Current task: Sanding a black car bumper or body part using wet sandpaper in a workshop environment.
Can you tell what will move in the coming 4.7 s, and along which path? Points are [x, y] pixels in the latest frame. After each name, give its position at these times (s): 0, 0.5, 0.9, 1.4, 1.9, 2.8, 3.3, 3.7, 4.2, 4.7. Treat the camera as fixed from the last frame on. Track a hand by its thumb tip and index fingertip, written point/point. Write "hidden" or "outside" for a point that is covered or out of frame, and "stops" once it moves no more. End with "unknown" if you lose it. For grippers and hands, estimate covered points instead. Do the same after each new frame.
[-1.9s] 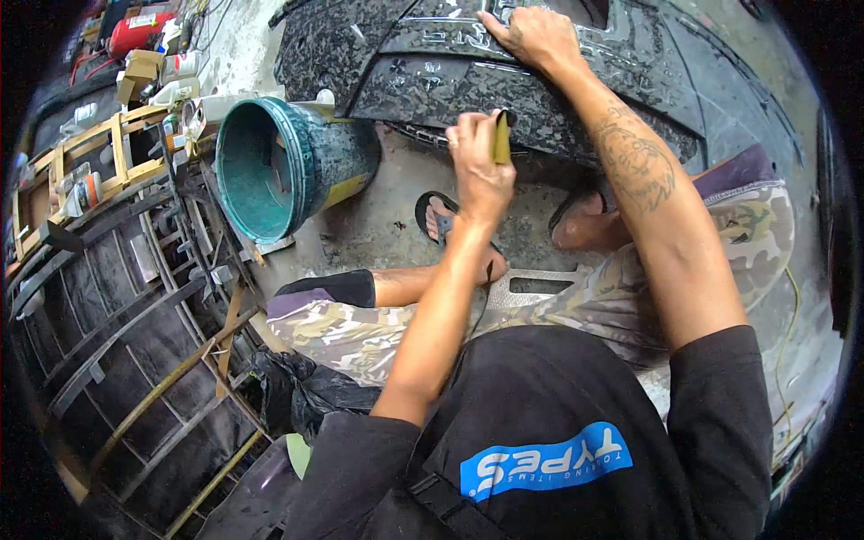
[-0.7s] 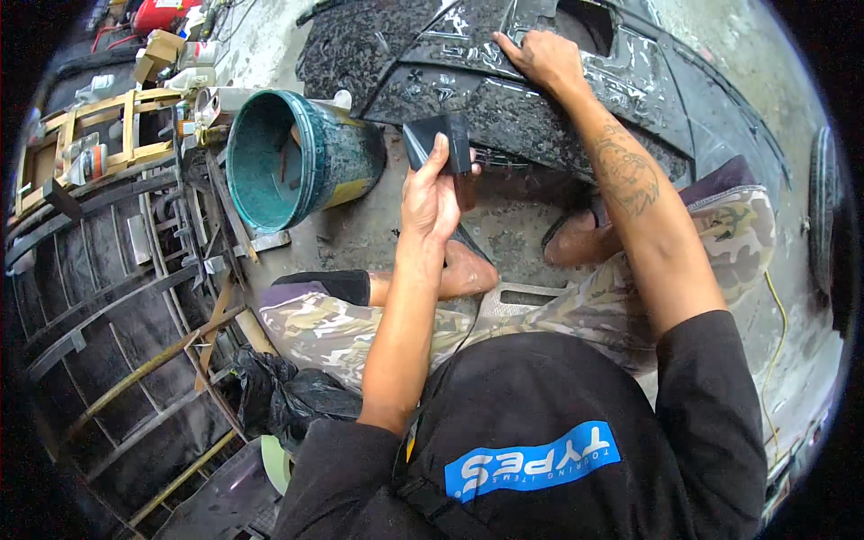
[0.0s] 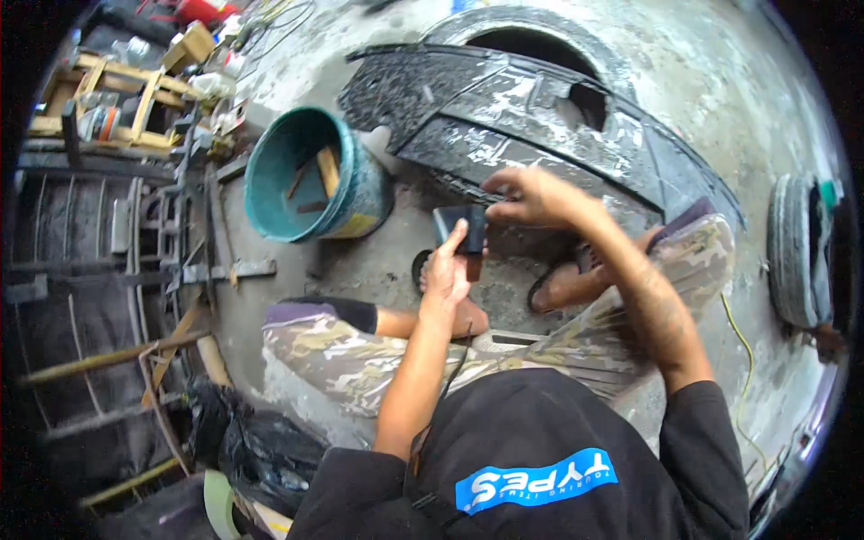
black sandpaper sheet: [459, 227] [463, 222] [491, 192] [476, 158] [456, 171] [393, 128] [363, 109] [479, 72] hidden hidden
brown sanding block: [474, 266] [483, 256] [493, 237] [455, 238] [463, 210] hidden hidden [422, 86] hidden hidden
left hand: [462, 220]/[476, 218] [478, 228]/[486, 222] [477, 220]/[493, 216] [444, 221]/[458, 213] [445, 173]/[460, 159] [420, 155]/[408, 117] [359, 125]/[366, 108] [475, 84]/[482, 78] [502, 30]/[496, 34] [523, 58]/[521, 63]
right hand: [496, 208]/[494, 185] [494, 216]/[503, 204] [508, 196]/[519, 188] [493, 164]/[497, 149] [482, 166]/[477, 152] [413, 150]/[421, 136] [383, 112]/[390, 101] [487, 84]/[499, 77] [531, 35]/[547, 31] [473, 21]/[488, 17]

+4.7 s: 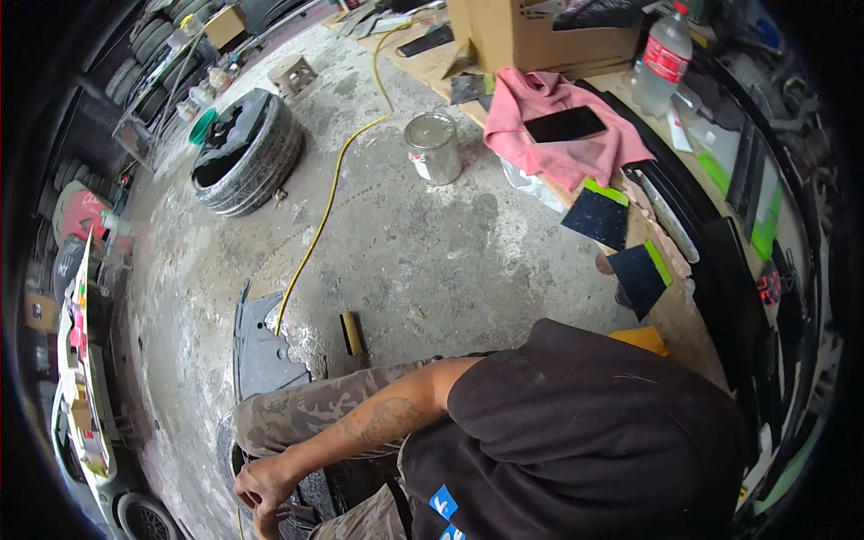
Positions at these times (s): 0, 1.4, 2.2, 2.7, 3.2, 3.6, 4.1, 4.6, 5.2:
left hand: [281, 463]/[287, 461] [441, 455]/[435, 451] outside outside outside [233, 532]/[244, 538] [204, 446]/[221, 458] [225, 378]/[240, 393] [158, 340]/[172, 349]
right hand: [265, 518]/[259, 508] [356, 461]/[355, 452] [330, 405]/[342, 395] [354, 321]/[373, 323] [513, 521]/[529, 509] [481, 322]/[493, 330] [540, 66]/[546, 78] [412, 85]/[422, 92] [258, 88]/[266, 88]

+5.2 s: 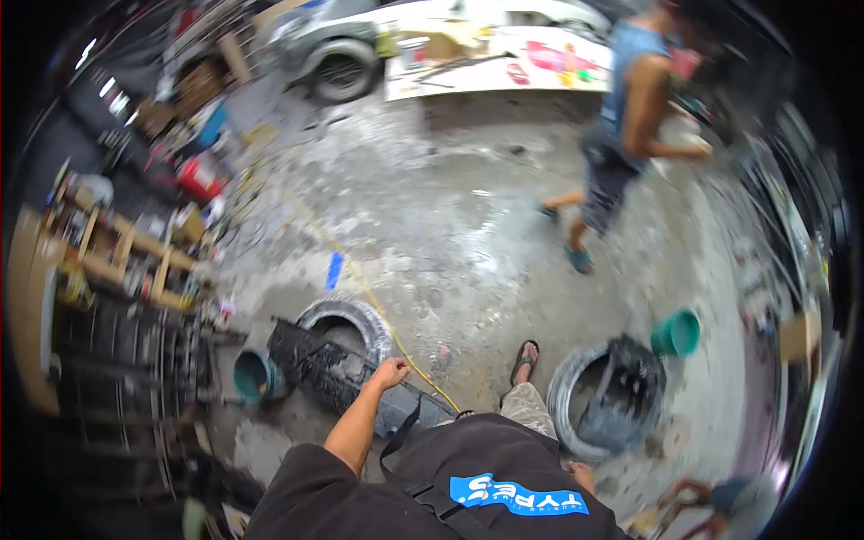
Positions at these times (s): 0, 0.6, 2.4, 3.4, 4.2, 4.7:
left hand: [410, 369]/[407, 368] [480, 418]/[483, 426] [243, 287]/[241, 291] [115, 206]/[107, 207] [107, 196]/[97, 188] [107, 199]/[97, 191]
right hand: [571, 466]/[568, 469] [573, 210]/[575, 214] [306, 176]/[311, 180] [203, 166]/[207, 169] [195, 182]/[199, 184] [200, 183]/[206, 185]

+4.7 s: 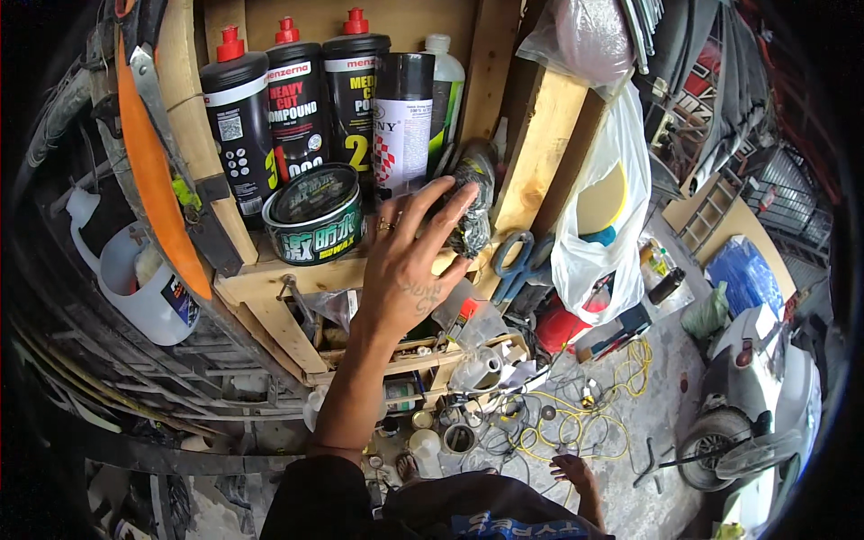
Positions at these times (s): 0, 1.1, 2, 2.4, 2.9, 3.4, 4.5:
dark plastic-wrapped bundle: [470, 205] [456, 214] [443, 222] [434, 233] [420, 251] [413, 246] [445, 276]
left hand: [457, 258]/[475, 187] [444, 262]/[451, 186] [430, 278]/[434, 202] [417, 289]/[420, 217] [410, 301]/[397, 233] [402, 287]/[383, 217] [446, 342]/[434, 281]
right hand: [555, 459]/[551, 461] [500, 245]/[490, 214] [487, 301]/[454, 239] [473, 289]/[482, 251] [457, 274]/[466, 264] [460, 268]/[470, 270] [515, 467]/[519, 451]

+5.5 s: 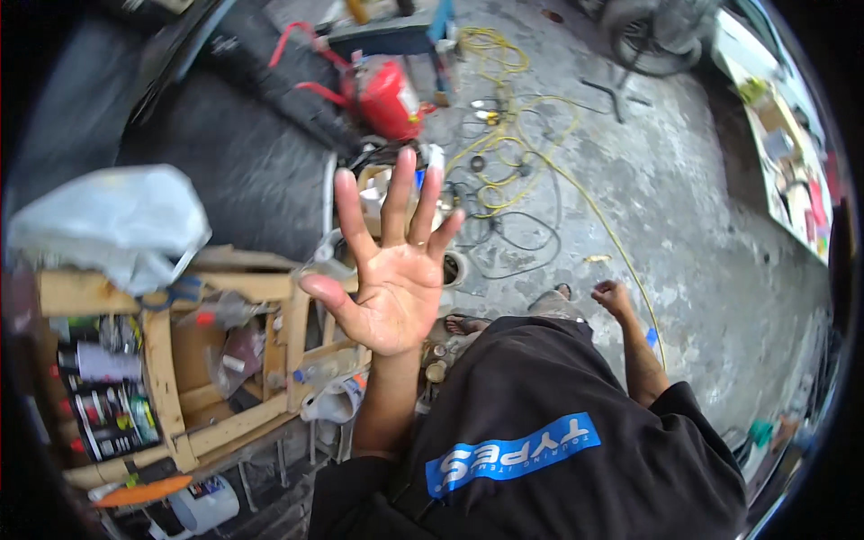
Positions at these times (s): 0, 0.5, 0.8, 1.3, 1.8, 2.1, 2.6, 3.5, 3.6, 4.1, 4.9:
left hand: [294, 283]/[339, 172] [517, 288]/[513, 270] [541, 229]/[528, 217] [503, 197]/[493, 203] [511, 138]/[507, 146] [539, 129]/[537, 137] [485, 40]/[485, 45] [506, 42]/[508, 46] [498, 23]/[498, 30] [489, 6]/[489, 14] outside
right hand: [592, 294]/[596, 289] [656, 316]/[658, 318] [659, 307]/[659, 306] [682, 242]/[680, 247] [666, 152]/[665, 155] [665, 145]/[665, 149] [625, 82]/[627, 88] outside outside outside outside

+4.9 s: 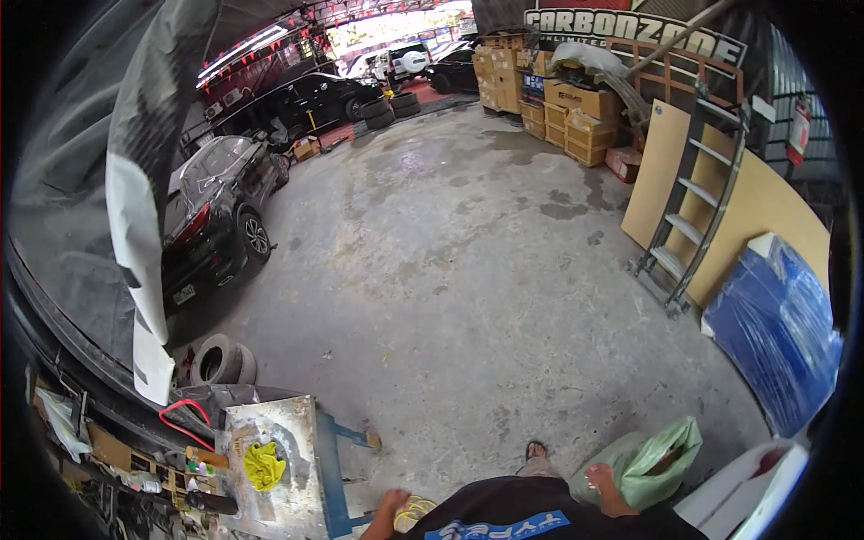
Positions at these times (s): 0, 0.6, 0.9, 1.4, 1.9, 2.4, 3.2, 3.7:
left hand: [413, 499]/[407, 501] outside outside outside outside outside outside outside
right hand: [584, 472]/[587, 472] [601, 390]/[604, 388] [545, 360]/[543, 355] [521, 441]/[513, 436] [420, 508]/[415, 503] [313, 511]/[309, 507] outside outside

